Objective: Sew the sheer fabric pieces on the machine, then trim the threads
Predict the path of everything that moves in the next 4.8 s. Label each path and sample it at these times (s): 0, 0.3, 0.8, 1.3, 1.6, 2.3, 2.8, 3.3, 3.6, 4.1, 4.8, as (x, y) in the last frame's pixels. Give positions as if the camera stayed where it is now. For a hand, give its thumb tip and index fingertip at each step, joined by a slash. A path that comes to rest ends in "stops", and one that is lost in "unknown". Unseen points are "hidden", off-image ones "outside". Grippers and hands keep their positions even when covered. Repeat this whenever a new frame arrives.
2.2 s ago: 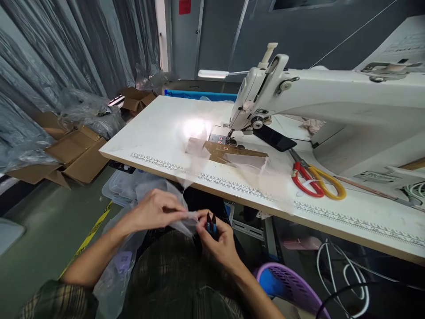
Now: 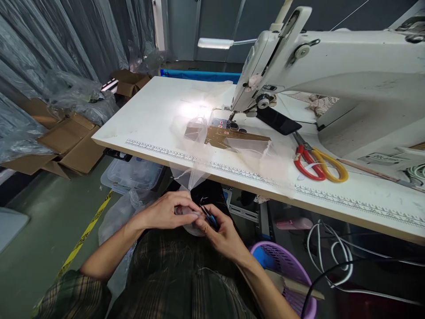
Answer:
blue-handled thread snips: (210, 218) (216, 229) (218, 217) (187, 195) (187, 195) (186, 198) (204, 204) (220, 204) (205, 179) (211, 206) (200, 204)
sheer fabric piece: (192, 221) (191, 216) (192, 217) (171, 210) (169, 209) (164, 213) (178, 211) (176, 215) (176, 215) (176, 215) (174, 210)
sheer fabric piece: (191, 166) (191, 166) (191, 166) (191, 166) (191, 166) (191, 166) (191, 166) (192, 162) (182, 166) (193, 167) (193, 167)
left hand: (196, 214)/(198, 213) (181, 190)/(187, 190) (185, 198)/(182, 199) (181, 197)/(184, 198) (181, 197)/(183, 201) (182, 199)/(181, 204) (173, 191)/(171, 183) (189, 183)/(184, 182) (182, 194)/(184, 195) (161, 218)/(160, 210) (137, 200)/(136, 196)
right hand: (199, 217)/(199, 219) (203, 226)/(204, 231) (205, 215)/(205, 219) (188, 191)/(191, 206) (188, 191)/(187, 202) (188, 193)/(185, 200) (197, 199)/(198, 201) (210, 195)/(204, 194) (189, 179)/(191, 176) (199, 195)/(201, 196) (192, 201)/(196, 205)

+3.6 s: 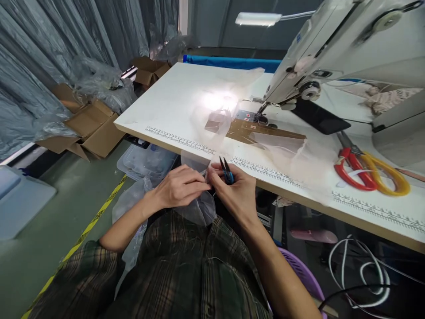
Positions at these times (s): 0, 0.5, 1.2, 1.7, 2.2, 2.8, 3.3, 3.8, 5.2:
blue-handled thread snips: (227, 173) (228, 201) (214, 198) (359, 250) (322, 232) (218, 195) (240, 197) (231, 188) (206, 192)
sheer fabric piece: (198, 209) (198, 209) (190, 200) (282, 224) (259, 218) (194, 197) (194, 199) (194, 199) hidden
sheer fabric piece: (201, 158) (211, 160) (211, 160) (211, 160) (211, 160) (211, 160) (211, 160) (209, 167) (193, 205)
left hand: (200, 186)/(202, 187) (173, 206)/(172, 199) (151, 187)/(150, 183) (180, 186)/(180, 178) (188, 165)/(187, 162) (163, 179)/(161, 178) (180, 172)/(178, 179) (204, 183)/(201, 189) (202, 192)/(202, 194)
right hand: (209, 171)/(211, 169) (216, 189)/(217, 190) (206, 195)/(209, 199) (337, 223)/(327, 220) (293, 210)/(284, 210) (210, 189)/(208, 195) (230, 186)/(223, 186) (216, 180)/(211, 183) (208, 186)/(210, 204)

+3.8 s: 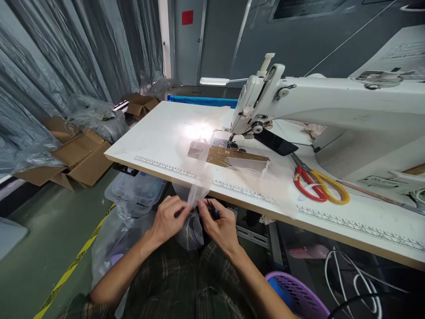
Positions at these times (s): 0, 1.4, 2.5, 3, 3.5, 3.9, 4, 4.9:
blue-handled thread snips: (212, 210) (192, 216) (210, 229) (216, 218) (214, 244) (223, 240) (223, 238) (225, 229)
sheer fabric piece: (193, 191) (181, 231) (183, 236) (190, 229) hidden hidden hidden hidden
sheer fabric piece: hidden (186, 183) (186, 183) (186, 183) (187, 205) (197, 239) (196, 238) (193, 230)
left hand: (190, 207)/(188, 213) (188, 216)/(190, 219) (186, 213)/(186, 212) (187, 219)/(189, 210) (187, 231)/(204, 231) (205, 230)/(210, 230) (205, 228)/(208, 226) (205, 224)/(205, 218)
right hand: (199, 203)/(196, 207) (193, 209)/(197, 228) (198, 226)/(199, 234) (204, 211)/(204, 206) (197, 238)/(202, 248) (203, 242)/(209, 239) (205, 237)/(211, 240) (209, 222)/(207, 229)

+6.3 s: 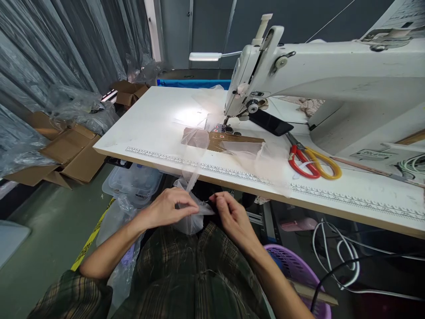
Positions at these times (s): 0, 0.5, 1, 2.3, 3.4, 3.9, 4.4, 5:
blue-handled thread snips: (212, 203) (211, 208) (207, 224) (191, 205) (215, 198) (204, 219) (202, 238) (186, 209)
sheer fabric piece: (191, 218) (196, 220) (191, 222) (179, 219) (187, 216) hidden hidden hidden
sheer fabric piece: (194, 158) (194, 158) (194, 158) (194, 158) (194, 158) (177, 206) (178, 234) (175, 232)
left hand: (198, 210)/(199, 213) (202, 233)/(204, 221) (193, 213)/(180, 215) (188, 206)/(186, 211) (192, 217)/(193, 200) (172, 208)/(177, 202) (185, 210)/(190, 214) (180, 206)/(182, 209)
right hand: (215, 196)/(210, 204) (194, 209)/(198, 212) (195, 221)/(191, 224) (191, 202)/(193, 216) (199, 192)/(206, 187) (186, 218)/(192, 215) (186, 237)/(186, 235) (187, 203)/(191, 220)

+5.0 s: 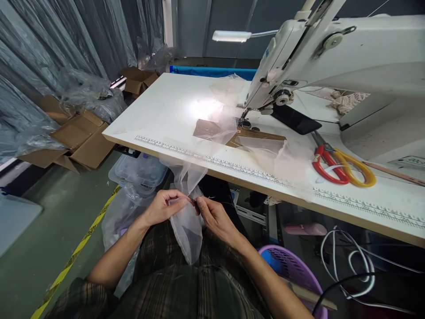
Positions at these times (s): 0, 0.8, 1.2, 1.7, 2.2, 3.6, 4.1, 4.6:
blue-handled thread snips: (195, 204) (197, 202) (212, 209) (222, 196) (218, 235) (244, 219) (238, 216) (219, 207)
sheer fabric piece: (187, 228) (188, 228) (194, 215) (196, 210) hidden hidden hidden hidden
sheer fabric piece: (191, 168) (191, 168) (191, 168) (191, 168) (195, 223) (217, 221) (212, 219) (207, 218)
left hand: (190, 200)/(191, 203) (191, 201)/(190, 206) (191, 191)/(192, 185) (195, 211)/(198, 199) (187, 220)/(198, 207) (221, 214)/(222, 208) (218, 209)/(215, 213) (212, 205)/(211, 210)
right hand: (197, 198)/(199, 215) (198, 199)/(194, 207) (201, 206)/(203, 213) (206, 189)/(212, 187) (200, 230)/(208, 240) (225, 211)/(223, 221) (224, 209)/(220, 220) (224, 206)/(225, 224)

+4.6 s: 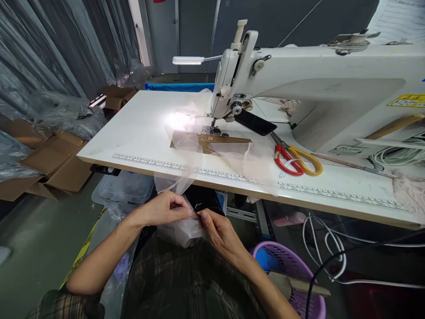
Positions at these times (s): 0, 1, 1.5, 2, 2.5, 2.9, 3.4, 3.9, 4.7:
blue-handled thread snips: (199, 214) (226, 250) (199, 212) (209, 199) (188, 223) (180, 226) (176, 224) (199, 226) (205, 198)
sheer fabric piece: (183, 229) (188, 235) (180, 226) (184, 225) (175, 243) (172, 244) (168, 238) (175, 232) (178, 219)
sheer fabric piece: (179, 171) (179, 171) (179, 171) (188, 175) (180, 176) stops
left hand: (192, 213)/(192, 219) (177, 207)/(184, 204) (181, 214)/(183, 215) (196, 235)/(202, 236) (176, 231)/(181, 232) (175, 228)/(179, 233) (174, 223)/(176, 232) (174, 220)/(177, 215) (187, 228)/(189, 208)
right hand: (202, 212)/(207, 230) (207, 245)/(209, 253) (212, 204)/(202, 209) (189, 192)/(194, 195) (192, 217)/(186, 231) (180, 222)/(184, 238) (178, 221)/(185, 236) (186, 226)/(190, 234) (194, 192)/(197, 197)

